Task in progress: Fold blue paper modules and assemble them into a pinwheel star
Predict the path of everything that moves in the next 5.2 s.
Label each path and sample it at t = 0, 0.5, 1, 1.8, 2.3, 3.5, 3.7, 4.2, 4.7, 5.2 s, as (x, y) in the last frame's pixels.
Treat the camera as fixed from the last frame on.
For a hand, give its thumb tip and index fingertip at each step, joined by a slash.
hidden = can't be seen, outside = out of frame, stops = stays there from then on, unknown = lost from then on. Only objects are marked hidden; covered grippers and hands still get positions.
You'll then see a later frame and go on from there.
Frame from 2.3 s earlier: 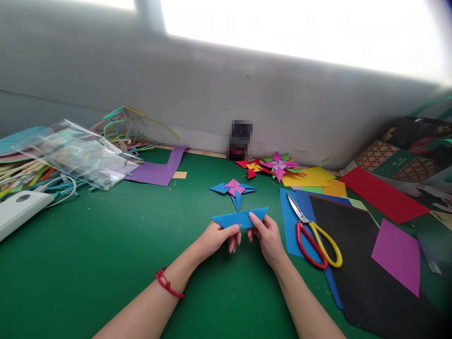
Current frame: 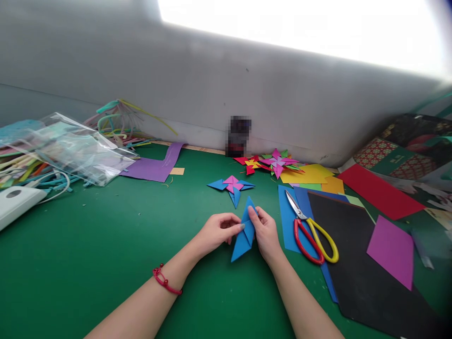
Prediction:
folded blue paper module: (245, 231) (236, 213) (231, 211) (235, 209) (231, 206) (245, 212) (242, 216) (239, 220) (238, 223) (241, 215)
left hand: (243, 225)/(243, 229) (233, 210)/(233, 210) (238, 218)/(238, 220) (235, 209)/(236, 213) (225, 204)/(227, 208) (235, 218)/(235, 215) (236, 217)/(236, 219) (232, 210)/(234, 210) (233, 212)/(239, 215) (236, 218)/(239, 202)
right hand: (251, 210)/(253, 222) (242, 219)/(244, 200) (251, 211)/(253, 198) (252, 210)/(248, 210) (255, 214)/(242, 198) (245, 215)/(244, 220) (246, 213)/(245, 224) (245, 215)/(245, 226) (244, 220)/(241, 228) (242, 217)/(239, 219)

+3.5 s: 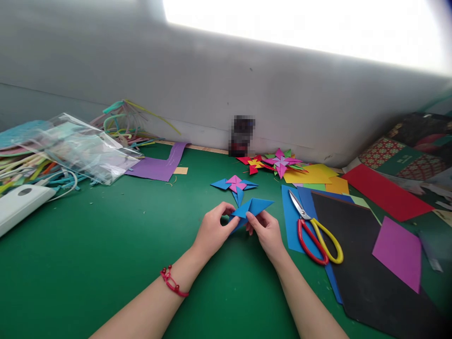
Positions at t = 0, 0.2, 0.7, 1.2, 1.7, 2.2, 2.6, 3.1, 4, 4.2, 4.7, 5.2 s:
folded blue paper module: (249, 211) (245, 216) (242, 220) (241, 222) (244, 214) (250, 214) (247, 219) (241, 217) (236, 227) stops
left hand: (239, 217)/(239, 214) (239, 217)/(240, 219) (235, 209)/(237, 210) (236, 211)/(242, 214) (239, 217)/(243, 201) (239, 217)/(249, 210) (241, 218)/(250, 215) (235, 210)/(235, 198) (231, 243)/(240, 242) (228, 244)/(236, 245) (228, 240)/(225, 244) (231, 244)/(243, 240)
right hand: (248, 215)/(247, 219) (250, 213)/(248, 223) (249, 214)/(248, 226) (248, 220)/(244, 227) (246, 216)/(243, 218) (245, 217)/(246, 215) (252, 212)/(252, 214) (253, 211)/(251, 209) (247, 244)/(242, 239) (252, 246)/(246, 243) (253, 241)/(249, 244) (253, 244)/(248, 246)

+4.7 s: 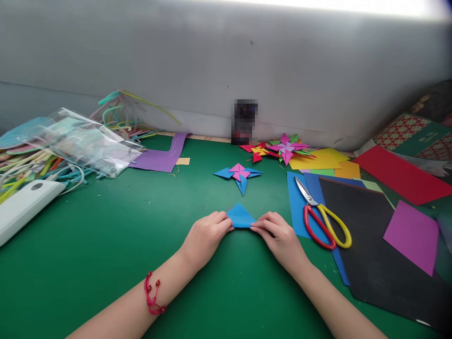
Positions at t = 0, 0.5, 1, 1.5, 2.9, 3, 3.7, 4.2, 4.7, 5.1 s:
left hand: (232, 227)/(229, 231) (234, 231)/(247, 226) (190, 194)/(190, 194) (231, 233)/(238, 228) (228, 215)/(225, 218) (228, 215)/(225, 218) (227, 214)/(224, 217) (228, 213)/(224, 216) (239, 240)/(249, 227) (240, 240)/(246, 226)
right hand: (257, 228)/(253, 230) (257, 230)/(253, 232) (257, 230)/(253, 232) (258, 229)/(252, 229) (254, 216)/(259, 221) stops

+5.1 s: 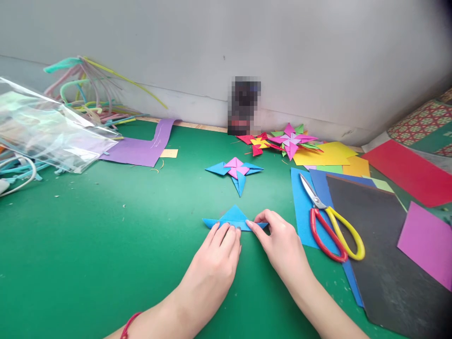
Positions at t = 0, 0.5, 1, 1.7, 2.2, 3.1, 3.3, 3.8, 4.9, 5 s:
left hand: (235, 252)/(243, 234) (256, 277)/(243, 235) (251, 271)/(246, 232) (251, 269)/(244, 233) (250, 268)/(245, 232) (249, 264)/(239, 231) (249, 265)/(236, 232) stops
right hand: (252, 222)/(258, 227) (252, 221)/(258, 227) (253, 221)/(257, 227) (252, 225)/(250, 231) (250, 225)/(247, 224) (245, 228)/(248, 225) (245, 228)/(247, 225) (244, 229)/(248, 226) (250, 229)/(247, 224) (250, 229)/(247, 225)

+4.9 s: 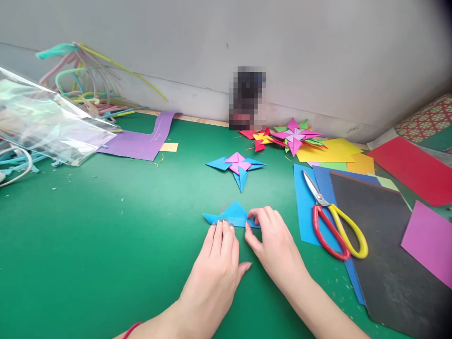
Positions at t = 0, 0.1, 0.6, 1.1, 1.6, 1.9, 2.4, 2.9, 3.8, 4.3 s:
folded blue paper module: (235, 216) (235, 216) (235, 215) (235, 215) (235, 216) (235, 216) (235, 216) (236, 217) (235, 195) (236, 196)
left hand: (249, 260)/(235, 229) (248, 260)/(237, 229) (248, 259)/(238, 228) (246, 258)/(236, 229) (239, 257)/(233, 227) (248, 271)/(231, 227) (243, 271)/(236, 228) (222, 234)/(225, 223) (249, 211)/(246, 201) (240, 198)/(244, 226)
right hand: (251, 225)/(248, 220) (252, 225)/(248, 221) (258, 225)/(251, 220) (248, 225)/(251, 221) (249, 223)/(252, 221) (252, 224)/(252, 221) (258, 225)/(252, 221) (257, 223)/(254, 220) (265, 208)/(257, 220) (270, 205)/(260, 221)

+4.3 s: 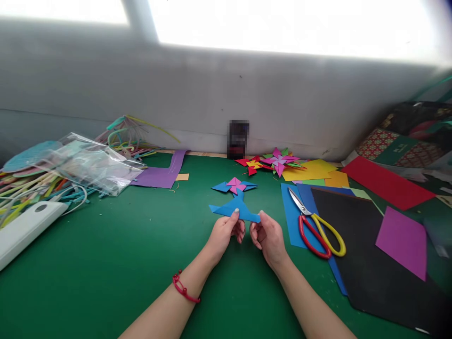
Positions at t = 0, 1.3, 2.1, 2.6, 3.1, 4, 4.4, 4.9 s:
folded blue paper module: (236, 209) (243, 214) stops
left hand: (239, 210)/(244, 232) (244, 213)/(240, 241) (240, 211)/(240, 239) (237, 210)/(242, 238) (240, 211)/(240, 239) (244, 213)/(239, 237) (242, 212)/(239, 239) (234, 209)/(242, 241)
right hand: (260, 213)/(255, 227) (248, 218)/(255, 240) (256, 214)/(252, 245) (260, 212)/(256, 241) (246, 219)/(250, 243) (253, 215)/(255, 241) (252, 214)/(251, 242) (263, 212)/(252, 242)

